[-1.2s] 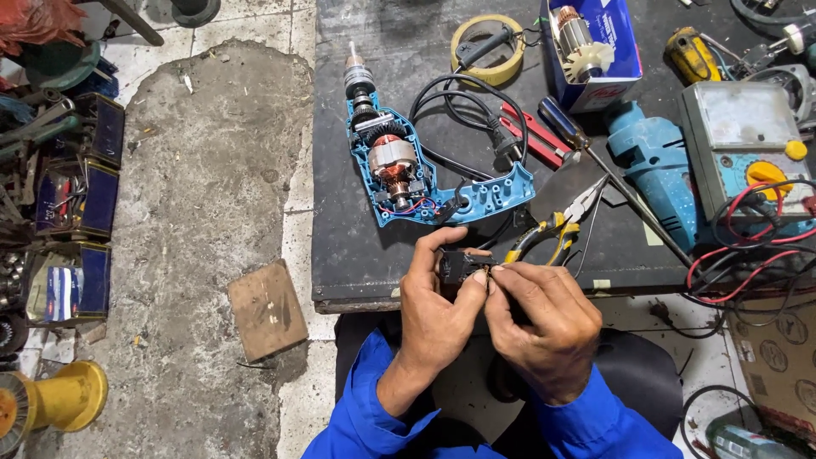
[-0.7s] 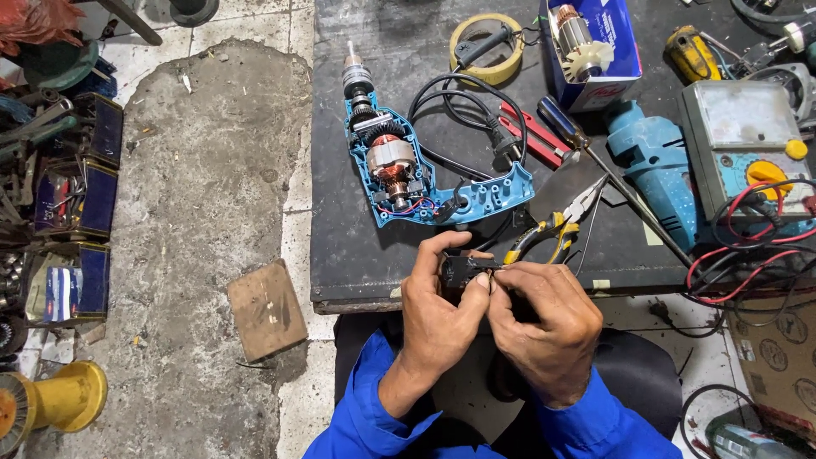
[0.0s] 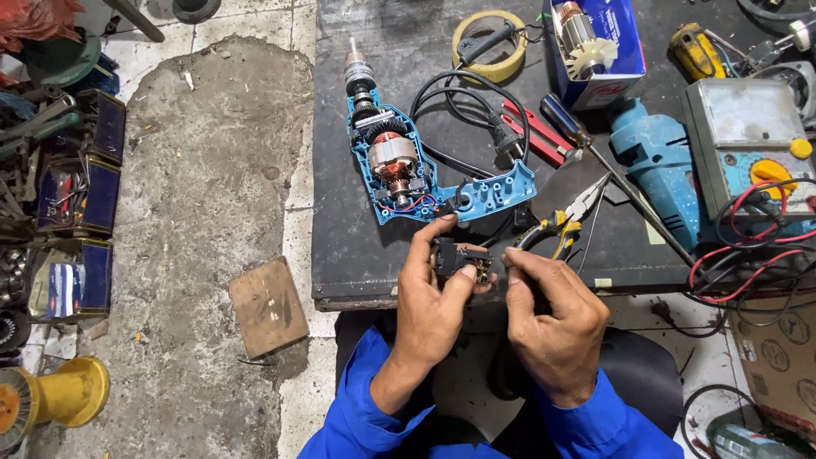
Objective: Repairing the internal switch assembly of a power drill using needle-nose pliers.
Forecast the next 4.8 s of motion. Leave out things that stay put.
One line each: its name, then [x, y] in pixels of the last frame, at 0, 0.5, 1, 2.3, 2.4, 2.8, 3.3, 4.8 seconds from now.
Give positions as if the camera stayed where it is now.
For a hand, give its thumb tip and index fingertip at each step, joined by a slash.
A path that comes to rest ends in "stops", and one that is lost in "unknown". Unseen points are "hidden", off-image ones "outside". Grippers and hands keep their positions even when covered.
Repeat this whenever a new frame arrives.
black drill trigger switch: [463, 261] [464, 262] [472, 259] [470, 262] [472, 262] [475, 263] [471, 260] [502, 266]
left hand: [468, 268]/[457, 220] [459, 263]/[452, 221] [470, 267]/[456, 218] [467, 272]/[446, 217] [470, 273]/[449, 218] [476, 273]/[452, 219] [471, 272]/[447, 220] [474, 282]/[487, 247]
right hand: [521, 271]/[509, 254] [511, 271]/[499, 247] [486, 279]/[505, 239] [487, 279]/[492, 252] [492, 275]/[494, 252] [495, 278]/[497, 254] [494, 277]/[498, 240] [490, 278]/[516, 234]

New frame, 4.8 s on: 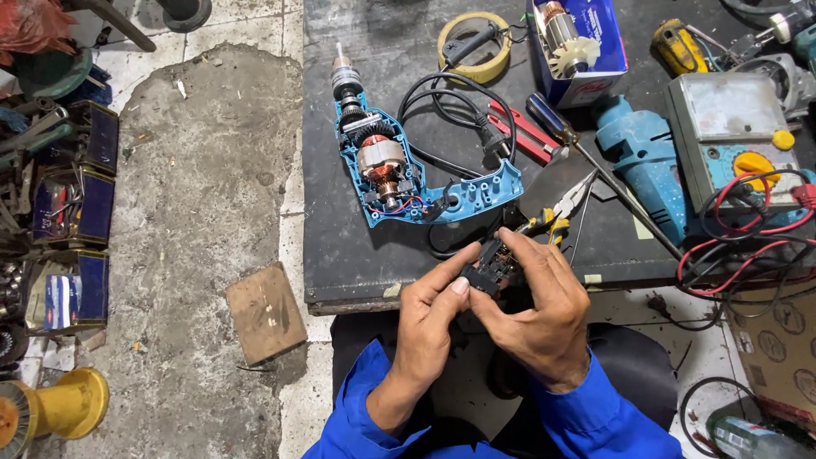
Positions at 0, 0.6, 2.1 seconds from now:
black drill trigger switch: [491, 265] [486, 261] [454, 257]
left hand: [464, 281]/[477, 246] [465, 275]/[473, 243] [453, 265]/[446, 252]
right hand: [479, 277]/[504, 232] [467, 279]/[498, 226] [551, 242]/[488, 221]

